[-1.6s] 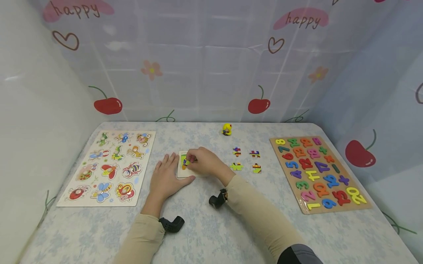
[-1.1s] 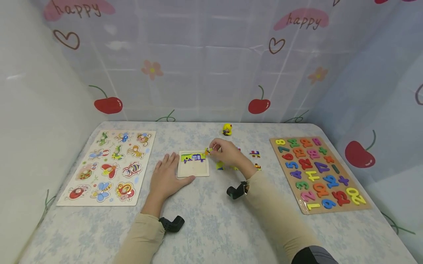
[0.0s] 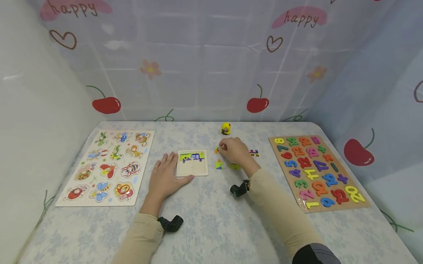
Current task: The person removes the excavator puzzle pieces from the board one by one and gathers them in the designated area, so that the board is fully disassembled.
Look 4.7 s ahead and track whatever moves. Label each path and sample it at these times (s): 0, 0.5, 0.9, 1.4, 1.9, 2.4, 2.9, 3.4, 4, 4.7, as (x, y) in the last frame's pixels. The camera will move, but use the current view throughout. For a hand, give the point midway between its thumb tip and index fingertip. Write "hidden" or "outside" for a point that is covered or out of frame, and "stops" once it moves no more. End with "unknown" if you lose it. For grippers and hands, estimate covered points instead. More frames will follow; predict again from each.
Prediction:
green puzzle corner piece with blue cab edge: (201, 156) (201, 156) (202, 157) (201, 157) (201, 155) (208, 152) (239, 138) (252, 137) (252, 138) (252, 141)
left hand: (187, 164) (193, 163) stops
right hand: (221, 150) (206, 154) (202, 159) (201, 158) (202, 157) (209, 152) (239, 140) (253, 136) (253, 138) (249, 137)

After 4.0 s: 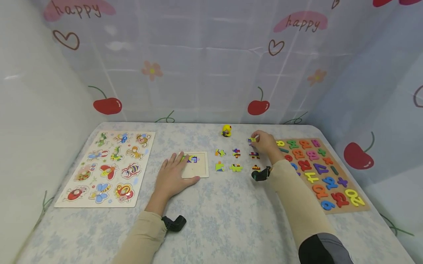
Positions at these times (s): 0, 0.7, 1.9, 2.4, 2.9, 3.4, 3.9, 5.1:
green puzzle piece with blue window: (193, 159) (193, 159) (193, 159) (191, 159) (193, 158) (194, 157) (225, 144) (238, 143)
right hand: (253, 141) (250, 139) (200, 153) (195, 157) (194, 160) (197, 158) (226, 144) (242, 143)

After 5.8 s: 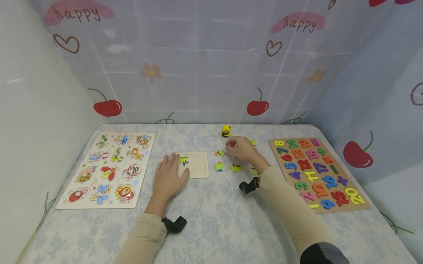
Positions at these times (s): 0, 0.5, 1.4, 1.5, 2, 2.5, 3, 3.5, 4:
green puzzle corner piece with excavator arm: (184, 161) (184, 161) (184, 160) (184, 160) (188, 160) (204, 146) (223, 141) stops
right hand: (227, 148) (202, 152) (185, 156) (186, 157) (188, 161) (204, 146) (223, 141) (222, 143) (221, 145)

